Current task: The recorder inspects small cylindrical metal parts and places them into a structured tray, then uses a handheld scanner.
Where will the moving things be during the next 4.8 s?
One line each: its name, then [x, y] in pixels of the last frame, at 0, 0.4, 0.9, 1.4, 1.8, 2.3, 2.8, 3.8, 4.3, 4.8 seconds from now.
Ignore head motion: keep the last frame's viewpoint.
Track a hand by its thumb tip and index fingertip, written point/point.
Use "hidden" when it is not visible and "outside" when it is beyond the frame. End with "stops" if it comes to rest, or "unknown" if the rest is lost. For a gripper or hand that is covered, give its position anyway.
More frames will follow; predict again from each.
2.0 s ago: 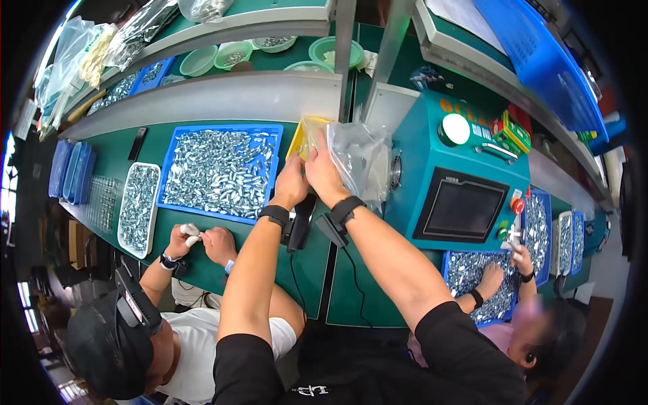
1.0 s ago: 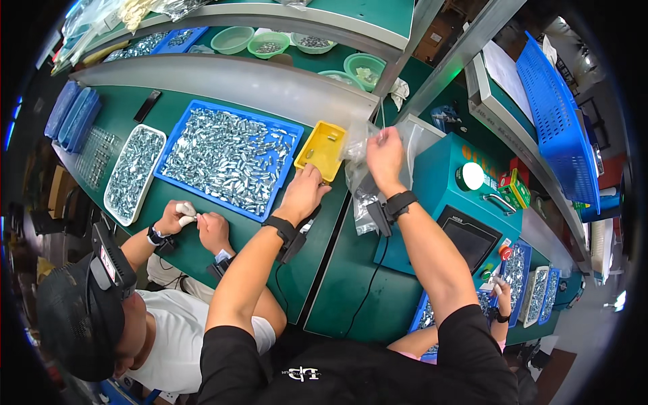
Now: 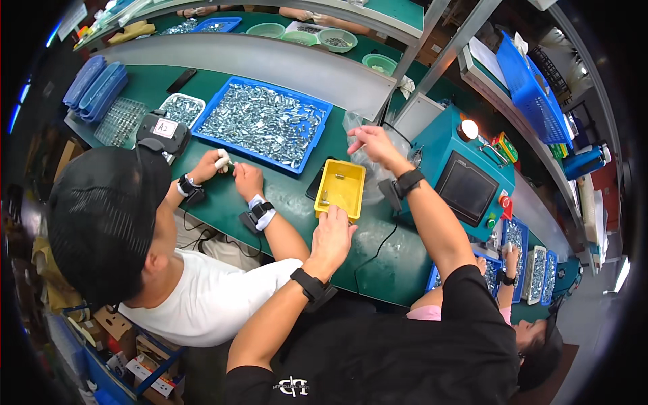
small yellow plastic bin: [341, 188] [336, 217] [329, 222] [338, 253] [319, 330] [191, 367] [104, 312] [133, 130] [207, 81] [178, 107]
clear plastic bag of parts: [371, 162] [371, 162] [381, 160] [383, 149] [390, 140] stops
thin metal rod: hidden hidden hidden [406, 111] [307, 165] [167, 262] [107, 315] [143, 135] [213, 83] hidden
small metal cylinder: hidden hidden [332, 264] [338, 294] [263, 354] [199, 393] [115, 339] [113, 150] [151, 110] [181, 98]
left hand: [352, 228]/[343, 219] [345, 259]/[336, 252] [337, 266]/[328, 261] [342, 297]/[334, 292] [314, 361]/[306, 355] [206, 397]/[198, 392] [118, 340]/[112, 339] [113, 156]/[112, 148] [150, 113]/[151, 110] [185, 91]/[184, 97]
right hand: [361, 131]/[354, 127] [374, 142]/[375, 142] [413, 131]/[415, 130] [399, 133]/[411, 134] [430, 257]/[411, 254] outside [105, 322]/[116, 325] [135, 139]/[136, 149] [200, 90]/[200, 99] [171, 114]/[166, 123]

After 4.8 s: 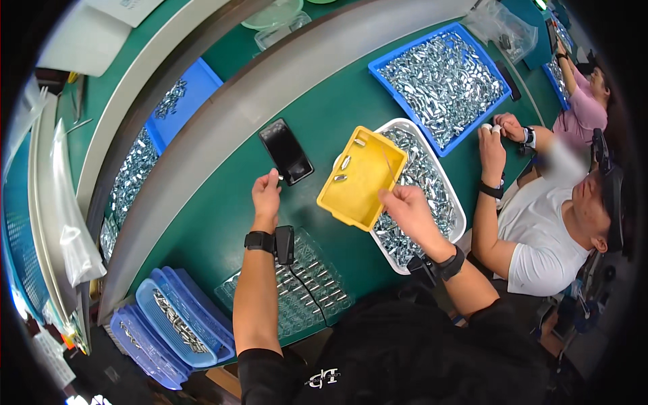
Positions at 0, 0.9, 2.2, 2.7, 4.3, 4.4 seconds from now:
small yellow plastic bin: [362, 177] [349, 174] [323, 103] [326, 92] [293, 110] [293, 110]
small metal cylinder: [278, 181] [290, 176] [294, 186] [272, 211] [270, 174] [269, 172]
left hand: [275, 169]/[277, 176] [280, 168]/[285, 172] [288, 177]/[289, 185] [266, 205]/[268, 210] [274, 171]/[265, 175] [275, 169]/[266, 172]
right hand: [381, 191]/[382, 207] [371, 186]/[375, 206] [329, 112]/[332, 119] [319, 109]/[325, 110] [324, 117]/[323, 127] [329, 112]/[325, 123]

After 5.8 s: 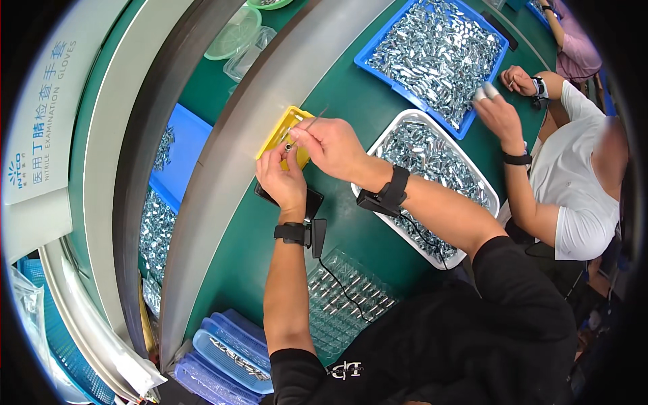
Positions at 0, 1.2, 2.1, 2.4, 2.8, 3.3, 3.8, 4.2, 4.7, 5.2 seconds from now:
thin metal rod: [310, 122] [292, 116] [290, 119] [300, 119] [316, 114] [305, 126] hidden hidden hidden [324, 113]
right hand: [296, 133]/[299, 138] [284, 135]/[294, 140] [292, 131]/[294, 134] [292, 126]/[297, 132] [301, 121]/[304, 127] [293, 135]/[294, 140] [294, 145]/[297, 150] [293, 144]/[297, 150] [292, 143]/[296, 150] [306, 121]/[303, 133]

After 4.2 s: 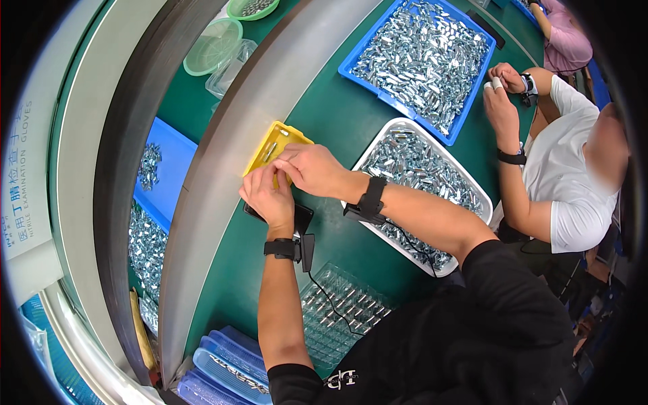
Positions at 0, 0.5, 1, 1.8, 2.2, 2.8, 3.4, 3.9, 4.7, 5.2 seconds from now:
thin metal rod: hidden hidden [308, 131] [408, 206] [489, 306] [427, 285] [391, 272] [372, 307] stops
small metal cylinder: hidden hidden [267, 172] [326, 226] [414, 285] [407, 299] [372, 393] [318, 398] [336, 376] [343, 368]
left hand: [281, 167]/[275, 162] [277, 167]/[272, 163] [273, 172]/[267, 169] [332, 225]/[325, 222] [417, 284]/[412, 282] [402, 300]/[405, 299] [366, 399]/[367, 389] [320, 401]/[313, 395] [336, 381]/[331, 373] [342, 373]/[335, 368]
right hand: [280, 161]/[284, 166] [278, 159]/[283, 166] [292, 137]/[290, 149] [395, 180]/[375, 202] [479, 274]/[455, 282] [472, 309]/[467, 311] [378, 256]/[385, 248] [387, 279]/[396, 272] [343, 377]/[336, 371] [350, 368]/[339, 365]

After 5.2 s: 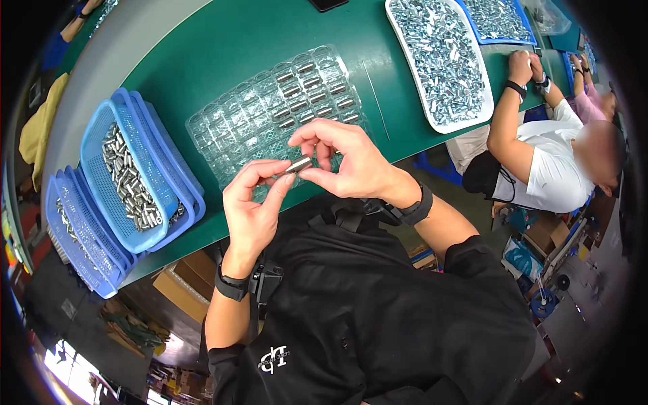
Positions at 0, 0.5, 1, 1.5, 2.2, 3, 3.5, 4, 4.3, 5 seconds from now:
small metal cylinder: [299, 165] [336, 76] [340, 63] [335, 65] [339, 72] hidden hidden hidden hidden hidden
small metal cylinder: hidden hidden hidden hidden hidden [159, 251] [169, 257] [205, 228] [254, 221] [239, 238]
left hand: [291, 177]/[286, 162] [246, 182]/[237, 164] [150, 217]/[143, 211] [142, 206]/[137, 201] [152, 177]/[150, 178] [163, 254]/[147, 247] [164, 258]/[168, 256] [194, 224]/[200, 224] [229, 221]/[230, 215] [230, 242]/[223, 228]
right hand: [309, 172]/[300, 150] [337, 84]/[334, 74] [341, 70]/[337, 67] [340, 69]/[340, 67] [341, 67]/[336, 64] [159, 245]/[167, 245] [174, 267]/[165, 251] [214, 240]/[214, 223] [267, 229]/[261, 229] [256, 254]/[251, 239]

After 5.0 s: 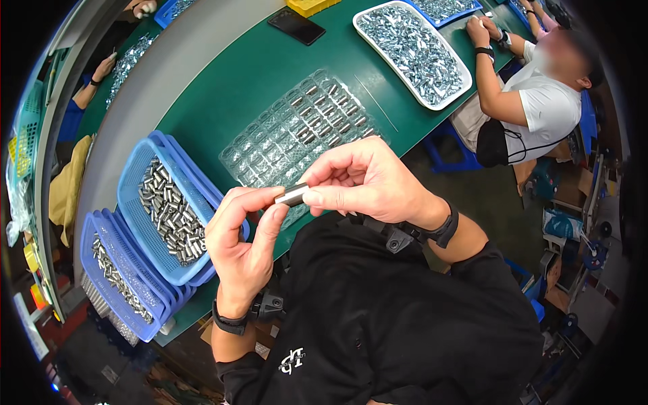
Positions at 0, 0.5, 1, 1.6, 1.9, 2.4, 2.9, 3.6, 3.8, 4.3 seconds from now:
small metal cylinder: [293, 194] [301, 201] [304, 203] [315, 199] [336, 199] [340, 190] [343, 183] [388, 168] [419, 163] [426, 153]
left hand: [284, 206]/[276, 193] [293, 217]/[281, 199] [294, 220]/[285, 204] [304, 213]/[296, 191] [321, 211]/[316, 190] [329, 205]/[324, 184] [323, 196]/[318, 176] [375, 167]/[380, 152] [402, 159]/[407, 147] [408, 162]/[410, 147]
right hand: [311, 198]/[304, 192] [320, 211]/[307, 184] [320, 210]/[313, 192] [332, 209]/[323, 185] [350, 204]/[349, 188] [356, 200]/[351, 171] [357, 188]/[360, 170] [404, 173]/[412, 153] [429, 168]/[438, 148] [431, 164]/[436, 139]

